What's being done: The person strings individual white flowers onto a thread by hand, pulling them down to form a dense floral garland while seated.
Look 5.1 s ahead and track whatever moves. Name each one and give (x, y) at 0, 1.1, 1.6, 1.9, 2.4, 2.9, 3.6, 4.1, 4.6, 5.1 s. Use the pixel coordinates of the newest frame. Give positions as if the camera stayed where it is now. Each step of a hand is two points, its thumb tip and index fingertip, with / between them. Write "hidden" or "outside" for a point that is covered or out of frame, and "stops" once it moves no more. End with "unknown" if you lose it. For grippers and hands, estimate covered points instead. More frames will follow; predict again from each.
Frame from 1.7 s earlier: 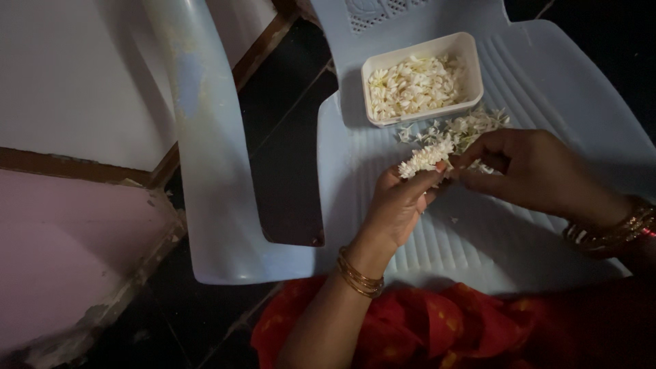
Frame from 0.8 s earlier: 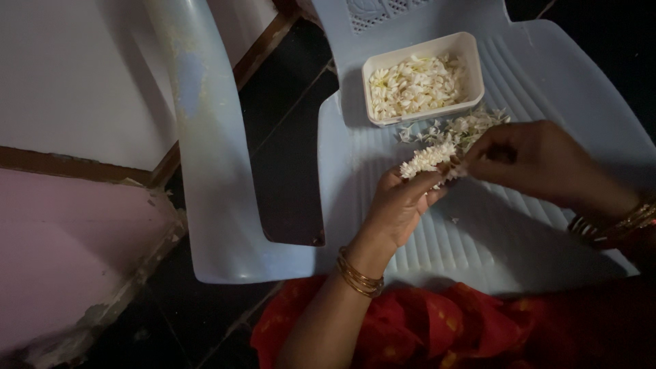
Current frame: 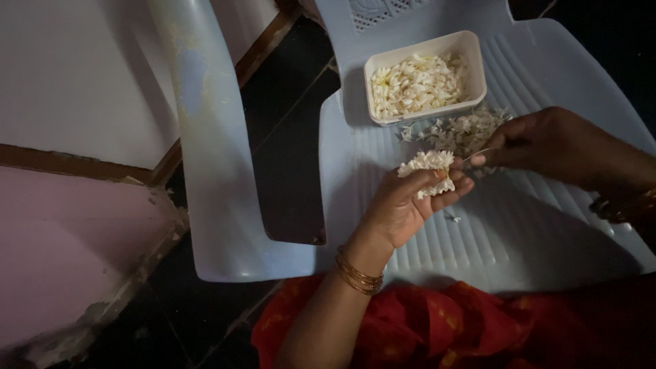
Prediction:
white flower garland: (428, 165) (423, 159) (444, 172) (436, 164) (417, 160) (421, 158) (423, 164) (421, 162) (392, 151) (454, 220)
thin white thread: (476, 154) hidden hidden (460, 122) (462, 133) (463, 143) (459, 151) (456, 157) (466, 126) (499, 231)
left hand: (435, 172)/(451, 166) (440, 165)/(445, 152) (458, 181)/(464, 165) (457, 170)/(451, 170) (435, 165)/(429, 150) (440, 167)/(434, 147) (448, 169)/(446, 158) (438, 172)/(444, 162) (414, 152)/(413, 147) (461, 250)/(469, 235)
right hand: (475, 161)/(485, 165) (496, 126)/(495, 145) (475, 137)/(451, 143) (473, 134)/(454, 133) (485, 123)/(468, 159) (490, 110)/(443, 142) (476, 130)/(475, 177) (473, 157)/(473, 158) (546, 116)/(558, 96) (556, 139)/(566, 94)

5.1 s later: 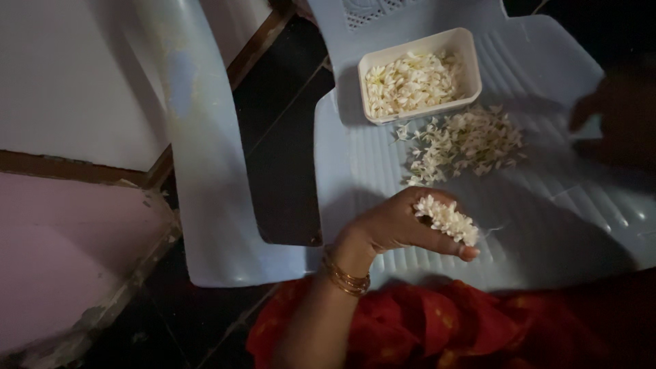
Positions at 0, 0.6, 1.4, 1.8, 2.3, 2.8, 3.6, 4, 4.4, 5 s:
white flower garland: (447, 219) (432, 242) (432, 189) (421, 177) (421, 179) (423, 177) (421, 176) (424, 176) (406, 171) (401, 167)
thin white thread: (492, 230) (478, 243) (475, 241) (472, 238) (468, 239) (471, 237) (469, 238) hidden hidden hidden
small white flower: hidden hidden hidden hidden hidden hidden (490, 132) (455, 134) hidden hidden
left hand: (454, 250)/(462, 234) (429, 269)/(451, 258) (450, 203)/(448, 174) (445, 186)/(451, 180) (442, 186)/(436, 171) (444, 186)/(448, 179) (442, 184)/(448, 177) (453, 180)/(453, 172) (431, 168)/(438, 160) (425, 161)/(431, 158)
right hand: (550, 136)/(559, 91) (466, 163)/(478, 114) (538, 119)/(525, 110) (544, 116)/(536, 104) (524, 142)/(540, 145) (541, 114)/(542, 107) (516, 141)/(509, 127) (479, 140)/(474, 143) (444, 158)/(448, 146) (522, 116)/(516, 110)

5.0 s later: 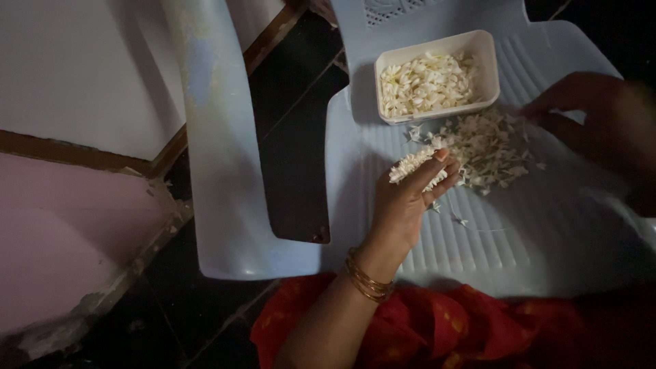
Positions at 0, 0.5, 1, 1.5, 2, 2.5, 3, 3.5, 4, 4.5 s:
white flower garland: (414, 165) (419, 167) (421, 165) (422, 165) (428, 164) (425, 166) (425, 163) (429, 164) stops
small white flower: hidden hidden hidden (501, 116) (458, 148) hidden hidden hidden hidden hidden
left hand: (440, 160)/(446, 158) (445, 162)/(450, 160) (445, 162)/(451, 159) (445, 163)/(449, 159) (449, 164)/(457, 158) (451, 163)/(452, 154) (447, 166)/(453, 158) (453, 169)/(458, 160) (457, 179)/(467, 176) (453, 173)/(459, 168)
right hand: (538, 118)/(532, 111) (525, 128)/(529, 133) (525, 133)/(538, 147) (516, 132)/(523, 133) (482, 160)/(474, 161) (476, 166)/(465, 160) (470, 166)/(461, 155) (504, 147)/(509, 145) (524, 174)/(523, 165) (541, 142)/(549, 132)

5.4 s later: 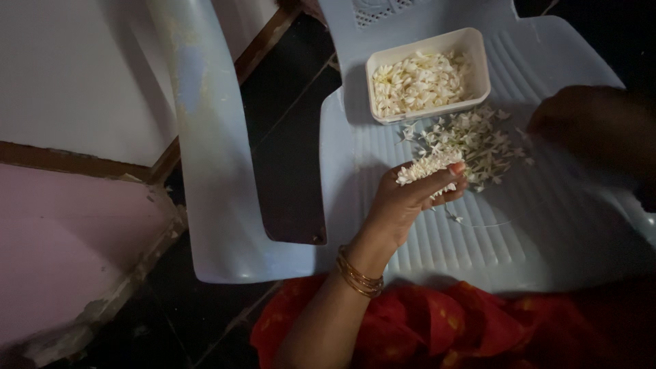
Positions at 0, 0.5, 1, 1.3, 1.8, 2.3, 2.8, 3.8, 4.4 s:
small white flower: hidden hidden hidden hidden (476, 177) (469, 187) (468, 186) (457, 173) (456, 172)
left hand: (452, 172)/(458, 168) (453, 173)/(457, 167) (453, 174)/(457, 169) (452, 173)/(458, 168) (452, 170)/(455, 167) (458, 179)/(459, 179) (453, 179)/(457, 166) (440, 166)/(447, 160) (443, 163)/(449, 157)
right hand: (539, 132)/(538, 134) (509, 142)/(505, 130) (522, 151)/(502, 140) (523, 144)/(511, 131) (496, 170)/(488, 163) (483, 178)/(475, 160) (485, 174)/(477, 161) (502, 152)/(512, 147) (494, 195)/(495, 188)

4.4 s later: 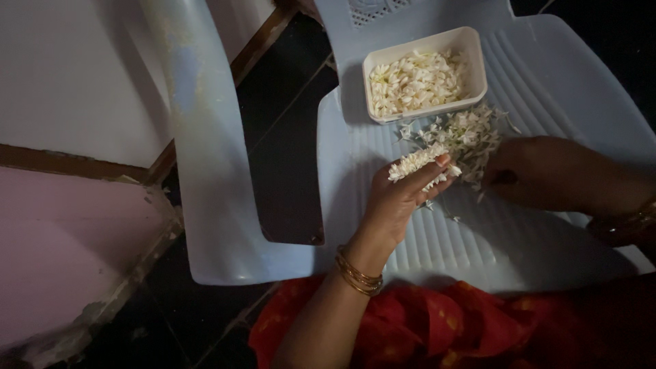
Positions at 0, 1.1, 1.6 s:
white flower garland: (417, 163) (418, 165) (437, 180)
left hand: (440, 162)/(447, 156) (439, 167)/(445, 162) (457, 191)/(456, 181)
right hand: (492, 193)/(492, 187) (505, 166)/(503, 152) (495, 193)/(483, 177)

